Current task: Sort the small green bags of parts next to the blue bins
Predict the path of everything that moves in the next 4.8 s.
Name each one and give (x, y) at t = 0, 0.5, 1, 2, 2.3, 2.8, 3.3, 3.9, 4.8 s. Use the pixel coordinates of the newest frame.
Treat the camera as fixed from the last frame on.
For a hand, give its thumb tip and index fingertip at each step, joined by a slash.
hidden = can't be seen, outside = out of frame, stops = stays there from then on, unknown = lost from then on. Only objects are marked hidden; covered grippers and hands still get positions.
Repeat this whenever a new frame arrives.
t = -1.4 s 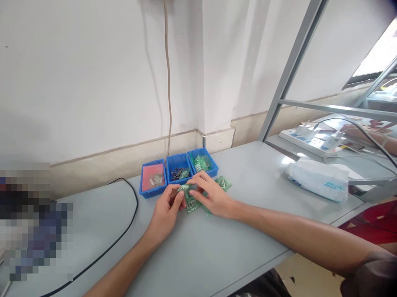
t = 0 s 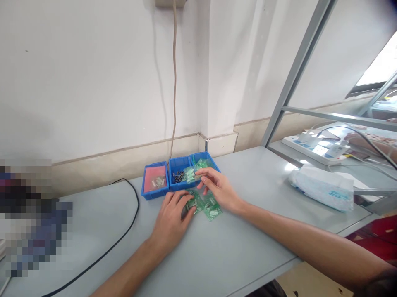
left hand: (193, 206)/(195, 199) (188, 201)/(190, 204) (184, 198)/(188, 200) (186, 197)/(186, 203) (185, 196)/(185, 205) (184, 194)/(186, 200) (183, 196)/(182, 186) (182, 194)/(182, 186) (185, 196)/(184, 188)
right hand: (201, 177)/(196, 175) (195, 192)/(190, 191) (193, 202)/(187, 195) (191, 197)/(201, 201) (190, 198)/(198, 202) (196, 191)/(193, 187) (196, 195)/(189, 188) stops

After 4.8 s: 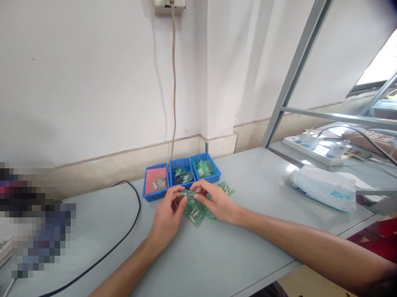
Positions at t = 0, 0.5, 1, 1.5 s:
left hand: (185, 197)/(184, 190) (187, 197)/(188, 203) (183, 193)/(185, 201) (187, 199)/(188, 196)
right hand: (197, 195)/(192, 192) (197, 195)/(194, 193) (198, 204)/(191, 200) (196, 192)/(200, 196)

